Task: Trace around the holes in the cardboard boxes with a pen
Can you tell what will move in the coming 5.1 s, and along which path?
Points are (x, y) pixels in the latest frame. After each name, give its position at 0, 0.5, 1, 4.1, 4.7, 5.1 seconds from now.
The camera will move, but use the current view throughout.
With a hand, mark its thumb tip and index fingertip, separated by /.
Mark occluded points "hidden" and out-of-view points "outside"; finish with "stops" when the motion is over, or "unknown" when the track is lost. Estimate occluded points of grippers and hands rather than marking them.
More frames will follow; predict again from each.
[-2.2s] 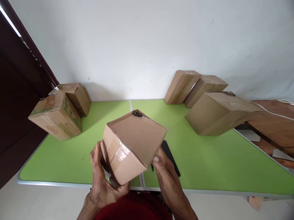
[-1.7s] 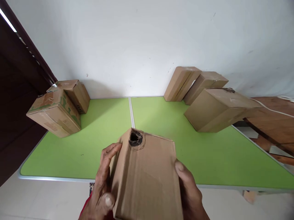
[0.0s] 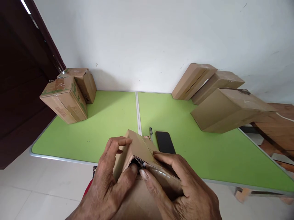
small cardboard box with a corner hole: (144, 181) (144, 181) (147, 180) hidden (145, 154) (146, 156)
black and clear pen: (151, 134) (151, 134) (151, 134) (188, 142) (230, 174) (218, 176)
left hand: (132, 162)/(132, 145) (136, 162)/(143, 144) outside/(139, 141) unknown
right hand: (146, 167)/(152, 159) (148, 167)/(154, 161) (157, 163)/(158, 159) (176, 157)/(176, 164) (181, 151)/(178, 155) (167, 151)/(162, 155)

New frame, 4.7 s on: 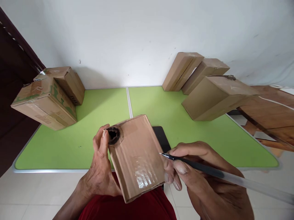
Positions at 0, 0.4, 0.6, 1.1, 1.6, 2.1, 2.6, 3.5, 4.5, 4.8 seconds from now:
black and clear pen: (225, 176) (214, 179) (214, 179) (209, 178) (205, 180) (206, 182) (206, 182) (203, 183) (205, 178) (209, 174)
left hand: (137, 181)/(105, 132) (142, 186)/(110, 132) (141, 185)/(111, 133) (141, 186)/(108, 134) (139, 186)/(108, 135) (140, 188)/(106, 135) (138, 186)/(107, 136) (138, 187)/(108, 136) (138, 189)/(105, 135) (136, 189)/(101, 135)
right hand: (172, 156)/(170, 158) (157, 157)/(153, 160) (157, 156)/(153, 160) (149, 153)/(147, 157) (145, 157)/(143, 162) (146, 157)/(143, 162) (147, 156)/(145, 160) (144, 155)/(141, 157) (151, 155)/(152, 157) (161, 151)/(163, 154)

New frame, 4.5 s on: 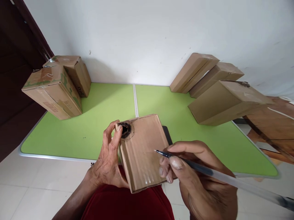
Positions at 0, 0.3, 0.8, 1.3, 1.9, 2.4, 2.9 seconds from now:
small cardboard box with a corner hole: (144, 153) (145, 154) (147, 156) (155, 164) (142, 192) (138, 194) (149, 192)
black and clear pen: (223, 177) (227, 173) (213, 173) (224, 152) (185, 194) (180, 206) (195, 204)
left hand: (144, 182)/(119, 127) (142, 182)/(115, 126) (142, 190)/(114, 127) (140, 196)/(126, 126) (136, 208)/(127, 144) (127, 171)/(134, 160) (145, 180)/(156, 165)
right hand: (169, 150)/(168, 152) (179, 148)/(183, 150) (172, 147)/(172, 148) (184, 129)/(172, 116) (146, 158)/(153, 161) (146, 176)/(148, 174) (154, 173)/(165, 179)

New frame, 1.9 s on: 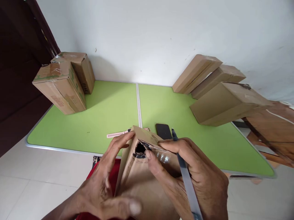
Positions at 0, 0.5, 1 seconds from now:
small cardboard box with a corner hole: (147, 177) (144, 178) (154, 177)
black and clear pen: (187, 178) (182, 188) (196, 186)
left hand: (141, 191)/(133, 135) (132, 160)/(140, 149) (150, 167)/(161, 153)
right hand: (151, 148)/(157, 151) (151, 163)/(154, 161) (159, 161)/(168, 167)

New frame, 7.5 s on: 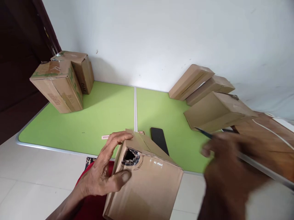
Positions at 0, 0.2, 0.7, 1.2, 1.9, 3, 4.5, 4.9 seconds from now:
small cardboard box with a corner hole: (143, 180) (143, 175) (147, 173) (151, 171) (148, 178) (148, 184) (153, 193) (153, 188)
black and clear pen: hidden (202, 137) (149, 123) (146, 124) stops
black smartphone: (159, 141) (159, 141) (159, 141) (159, 141) (165, 139) hidden hidden (170, 134)
left hand: (125, 174)/(132, 139) (124, 173)/(130, 139) (128, 169)/(134, 137) (134, 165)/(136, 135) (130, 163)/(133, 136) (144, 160)/(143, 135) (137, 175)/(142, 146) (137, 174)/(139, 143)

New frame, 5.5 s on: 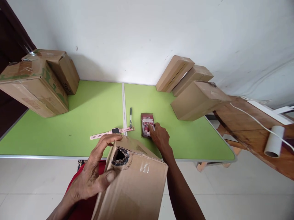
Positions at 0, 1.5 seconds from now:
small cardboard box with a corner hole: (132, 182) (163, 152)
left hand: (114, 172)/(120, 140) (148, 117)/(154, 99)

